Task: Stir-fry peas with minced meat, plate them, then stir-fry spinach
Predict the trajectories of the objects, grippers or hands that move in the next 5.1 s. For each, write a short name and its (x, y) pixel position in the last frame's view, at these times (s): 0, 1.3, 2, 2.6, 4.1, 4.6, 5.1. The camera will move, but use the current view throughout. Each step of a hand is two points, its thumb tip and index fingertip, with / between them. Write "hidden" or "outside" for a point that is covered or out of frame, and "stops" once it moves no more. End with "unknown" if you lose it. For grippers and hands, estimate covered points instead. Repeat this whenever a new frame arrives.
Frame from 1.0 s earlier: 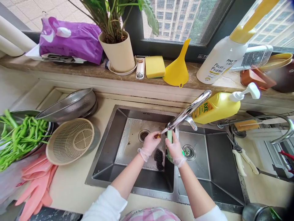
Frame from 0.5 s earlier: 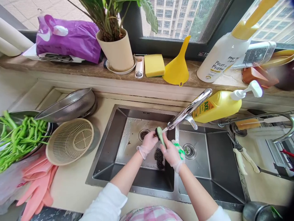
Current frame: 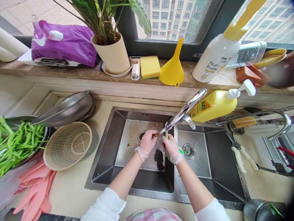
light green scrub brush: (166, 134) (164, 128) (166, 128) (164, 128) (164, 130) (163, 129) (156, 135)
right hand: (161, 136)/(161, 136) (158, 136)/(159, 135) (159, 136)/(159, 136) (159, 135)/(160, 136) (158, 138)/(157, 139) (159, 134)/(157, 134) (158, 141)/(158, 132)

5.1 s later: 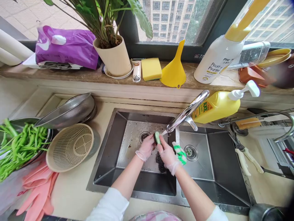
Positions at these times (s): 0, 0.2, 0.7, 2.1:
piece of ginger: (154, 142) (155, 143) (159, 138) (156, 141)
light green scrub brush: (158, 138) (162, 135) (167, 135) (163, 139)
right hand: (160, 143)/(159, 134) (161, 141)/(162, 132) (167, 142)/(168, 133) (164, 145)/(164, 134)

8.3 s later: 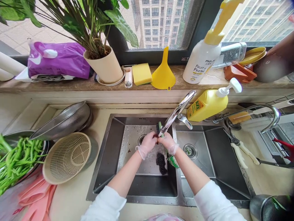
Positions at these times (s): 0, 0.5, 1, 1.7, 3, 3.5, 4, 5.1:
piece of ginger: (156, 138) (156, 138) (155, 137) (153, 136) (146, 153) (150, 164) (139, 169) outside
light green scrub brush: (160, 129) (162, 130) (160, 139) (164, 140) (236, 131) (214, 69) hidden hidden
right hand: (157, 138)/(157, 136) (154, 135)/(155, 135) (163, 147)/(163, 136) (165, 147)/(166, 138) (230, 138)/(236, 127) (214, 69)/(217, 68) (200, 144)/(196, 138) outside

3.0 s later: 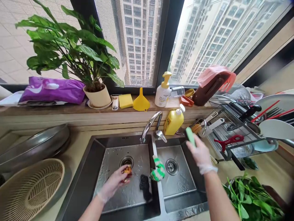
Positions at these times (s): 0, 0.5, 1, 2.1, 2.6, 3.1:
piece of ginger: (128, 171) (132, 186) (120, 193) outside hidden hidden
light green scrub brush: (190, 136) (172, 98) hidden hidden hidden hidden
left hand: (130, 179)/(130, 177) (133, 192)/(134, 184) (126, 190)/(126, 183) unknown
right hand: (188, 141)/(190, 133) (172, 98)/(173, 98) (166, 145)/(165, 142) outside unknown

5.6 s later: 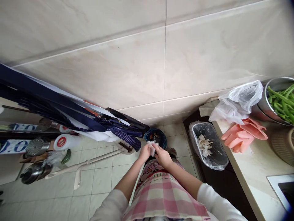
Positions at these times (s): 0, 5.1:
left hand: (152, 144)/(152, 144) outside

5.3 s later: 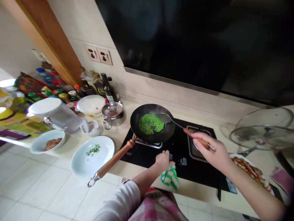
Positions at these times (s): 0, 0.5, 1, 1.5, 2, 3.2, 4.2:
metal spatula with wooden handle: (180, 126) (171, 119) (173, 139) (169, 121) (176, 129) (198, 135) (178, 129)
green and white striped cloth: (170, 177) (170, 177) (170, 177) (169, 173) (170, 174) (177, 142) (161, 165)
left hand: (173, 162)/(168, 154) (173, 160)/(171, 155) (172, 161)/(172, 155) (161, 167)/(162, 158) (167, 161)/(167, 156) (179, 145)/(179, 141) (159, 166)/(160, 163)
right hand: (193, 140)/(189, 136) (180, 131)/(176, 128) (197, 161)/(186, 159) (183, 131)/(181, 128) (194, 134)/(192, 133) (232, 157)/(227, 152) (190, 147)/(188, 144)

